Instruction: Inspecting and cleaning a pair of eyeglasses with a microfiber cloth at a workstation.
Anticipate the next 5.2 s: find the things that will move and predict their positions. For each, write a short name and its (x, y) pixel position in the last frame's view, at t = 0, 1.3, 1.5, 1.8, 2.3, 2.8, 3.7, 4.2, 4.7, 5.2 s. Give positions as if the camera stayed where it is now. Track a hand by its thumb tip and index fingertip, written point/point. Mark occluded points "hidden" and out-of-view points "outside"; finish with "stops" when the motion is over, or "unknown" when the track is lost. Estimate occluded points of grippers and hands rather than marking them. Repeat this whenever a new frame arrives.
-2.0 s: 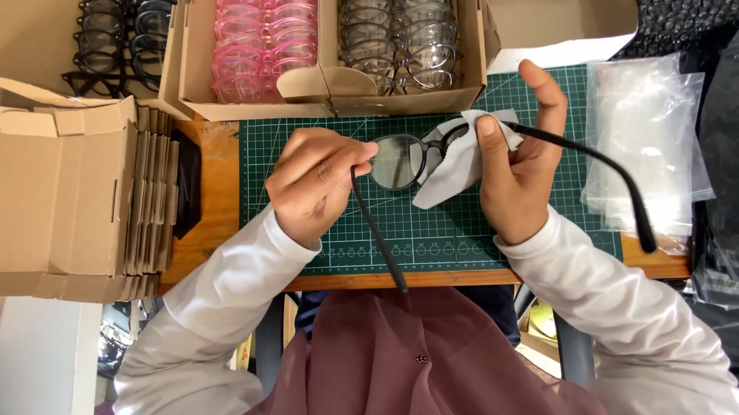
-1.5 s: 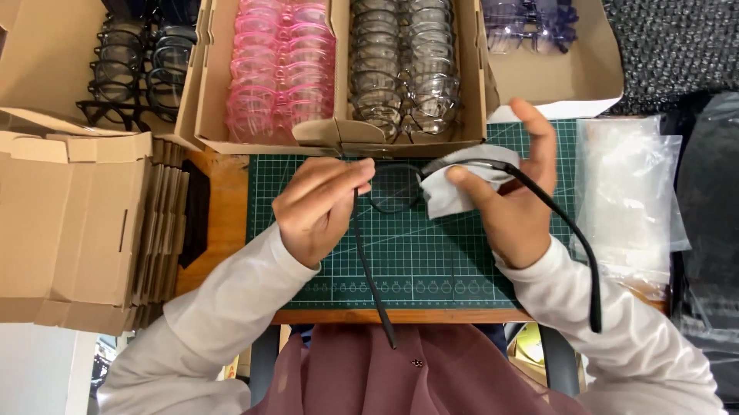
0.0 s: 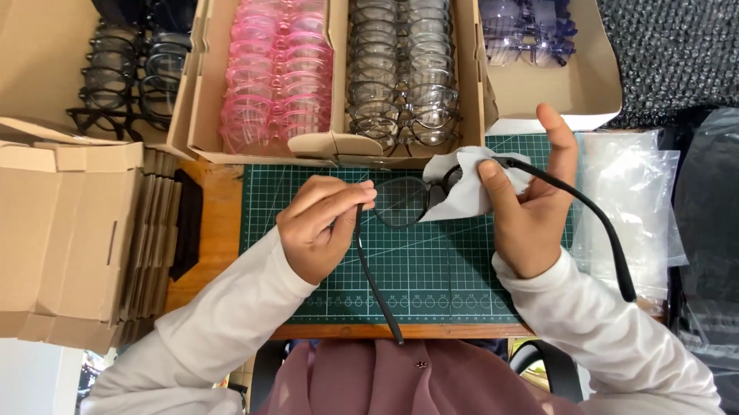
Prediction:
black-framed eyeglasses: (434, 188) (435, 197) (446, 195) (440, 194) (433, 187) (435, 186) (440, 184) (446, 189) (446, 181) (418, 162)
light grey microfiber cloth: (464, 187) (460, 200) (474, 187) (468, 191) (467, 183) (459, 189) (467, 181) (453, 199) (443, 205) (514, 163)
left hand: (358, 199)/(368, 195) (366, 196)/(375, 198) (370, 205)/(380, 208) (368, 207)/(377, 207) (363, 194)/(374, 193) (371, 198)/(381, 196) (366, 196)/(378, 195) (372, 206)/(386, 208) (386, 214)/(391, 217) (354, 188)/(365, 190)
right hand: (484, 167)/(539, 120) (457, 186)/(511, 127) (486, 163)/(535, 118) (481, 168)/(532, 116) (469, 171)/(518, 117) (465, 171)/(507, 117) (465, 173)/(514, 117) (467, 180)/(484, 140) (453, 195)/(474, 137) (522, 180)/(564, 144)

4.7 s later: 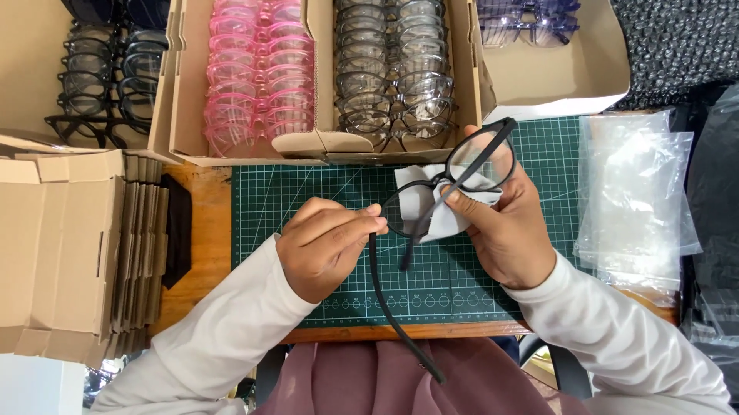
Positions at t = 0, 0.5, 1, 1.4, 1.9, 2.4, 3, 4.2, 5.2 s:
black-framed eyeglasses: (439, 180) (407, 162) (423, 194) (406, 168) (405, 167) (416, 175) (429, 191) (444, 193) (450, 189)
light grey microfiber cloth: (436, 205) (510, 159) (482, 208) (518, 131) (441, 198) (435, 190) (452, 186) (420, 230) (426, 218)
left hand: (376, 217)/(381, 221) (341, 191)/(352, 194) (352, 202)/(360, 204) (333, 189)/(337, 186) (334, 197)/(344, 197) (344, 210)/(354, 210) (358, 218)/(366, 230) (391, 234)/(394, 234) (397, 239)/(402, 240)
right hand: (446, 195)/(468, 131) (519, 176)/(564, 136) (482, 197)/(487, 183) (513, 146)/(534, 114) (449, 224)/(459, 209) (441, 197)/(439, 200) (451, 196)/(450, 196) (422, 229)/(411, 224) (424, 222)/(424, 178)

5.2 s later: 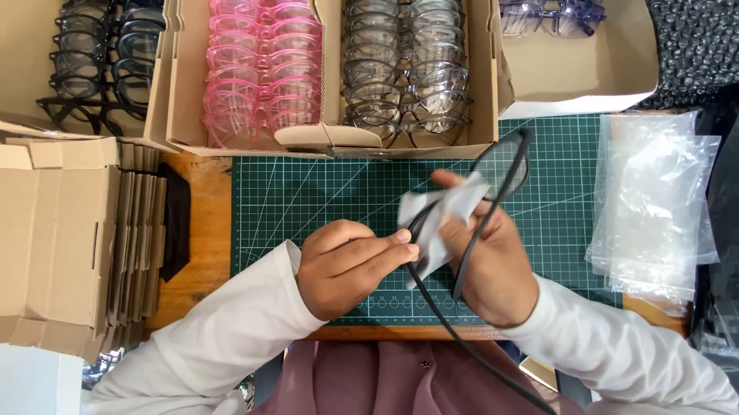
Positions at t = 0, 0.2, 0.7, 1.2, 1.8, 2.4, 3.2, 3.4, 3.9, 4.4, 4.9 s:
black-framed eyeglasses: (464, 191) (466, 192) (465, 196) (466, 191) (472, 199) (468, 196) (471, 200) (470, 194) (465, 196) (460, 197) (397, 134)
light grey microfiber cloth: (436, 219) (438, 217) (437, 223) (441, 214) (439, 217) (438, 213) (439, 221) (442, 218) (439, 225) (432, 225) (469, 203)
left hand: (406, 243)/(412, 246) (404, 243)/(412, 246) (404, 249)/(413, 248) (398, 241)/(406, 241) (398, 252)/(409, 248) (401, 253)/(408, 247) (404, 254)/(410, 253) (397, 252)/(407, 247) (403, 252)/(407, 252) (396, 253)/(404, 248) (344, 187)/(343, 189)
right hand: (434, 224)/(436, 177) (432, 226)/(435, 181) (430, 225)/(425, 186) (431, 225)/(431, 186) (428, 230)/(426, 187) (422, 238)/(439, 179) (421, 242)/(439, 174) (437, 218)/(441, 172) (421, 234)/(431, 186) (417, 242)/(425, 185) (470, 213)/(464, 176)

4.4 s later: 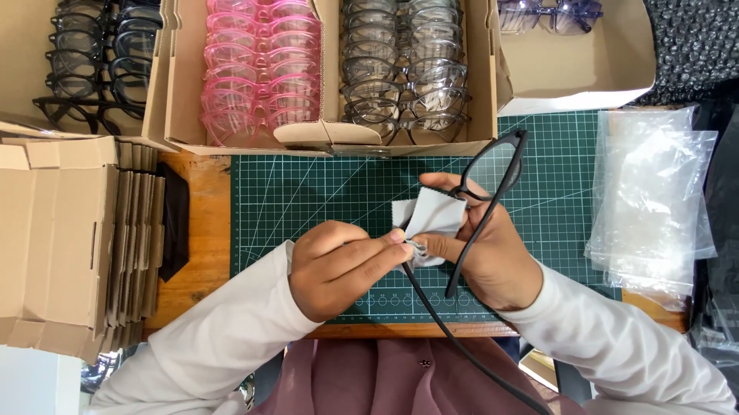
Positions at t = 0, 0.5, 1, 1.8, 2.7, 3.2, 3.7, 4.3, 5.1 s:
black-framed eyeglasses: (460, 193) (396, 130) (431, 189) (409, 222) (427, 216) (414, 210) (419, 206) (419, 210) (430, 216)
light grey microfiber cloth: (432, 221) (469, 199) (496, 173) (484, 212) (519, 139) (489, 152) (551, 141) (569, 130) (610, 130)
left hand: (397, 250)/(405, 244) (344, 184)/(343, 185) (372, 215)/(370, 214) (344, 201)/(342, 209) (360, 213)/(360, 214) (354, 219)/(351, 212) (355, 215)/(354, 207) (357, 210)/(361, 204) (361, 213)/(359, 210)
right hand: (417, 239)/(425, 182) (470, 209)/(464, 171) (523, 175)/(532, 165) (546, 161)/(476, 221) (545, 159)/(585, 127) (491, 178)/(517, 144) (556, 135)/(610, 123) (584, 132)/(639, 121) (623, 139)/(664, 138)

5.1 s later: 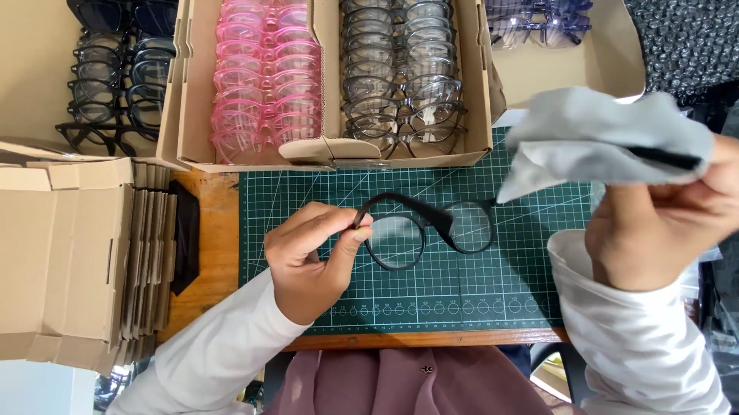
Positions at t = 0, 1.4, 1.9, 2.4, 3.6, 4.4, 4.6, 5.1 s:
black-framed eyeglasses: (432, 225) (426, 217) (425, 243) (426, 249) (460, 253) (439, 250) stops
light grey microfiber cloth: (600, 138) (520, 164) (605, 148) (492, 202) (459, 252) (501, 231) (523, 228) (547, 218)
left hand: (366, 223)/(364, 221) (361, 219)/(357, 214) (366, 227)/(362, 225) (385, 245)/(379, 248) (414, 277)/(411, 273) (417, 288)/(410, 276) (423, 288)/(410, 277) (424, 291)/(411, 280)
right hand: (612, 147)/(652, 145) (541, 168)/(545, 175) (606, 159)/(660, 155) (506, 216)/(499, 187) (439, 266)/(472, 259) (509, 232)/(521, 228) (503, 236)/(525, 229) (528, 226)/(537, 213)

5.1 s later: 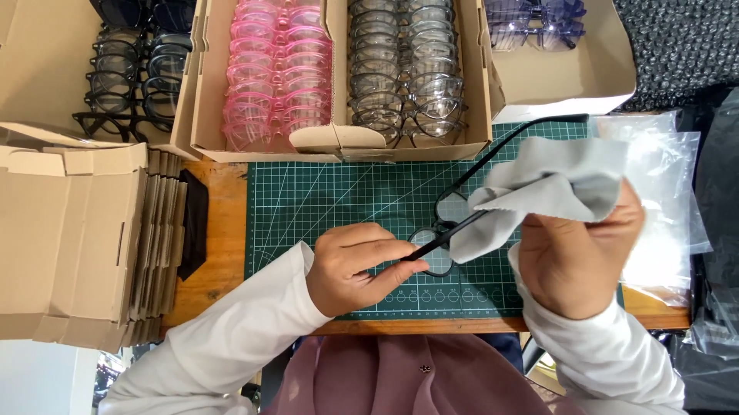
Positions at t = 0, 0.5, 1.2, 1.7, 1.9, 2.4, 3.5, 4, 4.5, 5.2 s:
black-framed eyeglasses: (442, 227) (451, 228) (417, 183) (407, 215) (453, 224) (536, 207) (465, 211) stops
light grey microfiber cloth: (543, 188) (463, 233) (554, 194) (419, 239) (465, 264) (580, 175) (516, 191) (518, 191) stops
left hand: (427, 266)/(414, 255) (408, 250)/(408, 240) (364, 214)/(357, 207) (387, 268)/(372, 240) (376, 274)/(367, 214) (385, 239)/(401, 225) (378, 243)/(391, 241) (389, 250)/(394, 248) (388, 250)/(388, 247) (382, 248)/(387, 249)
right hand: (525, 195)/(533, 184) (433, 242)/(446, 213) (574, 196)/(563, 205) (399, 263)/(391, 249) (451, 271)/(449, 259) (621, 133)/(571, 152) (515, 172)/(514, 168) (495, 189)/(506, 172) (482, 211)/(498, 186) (493, 200)/(508, 175)

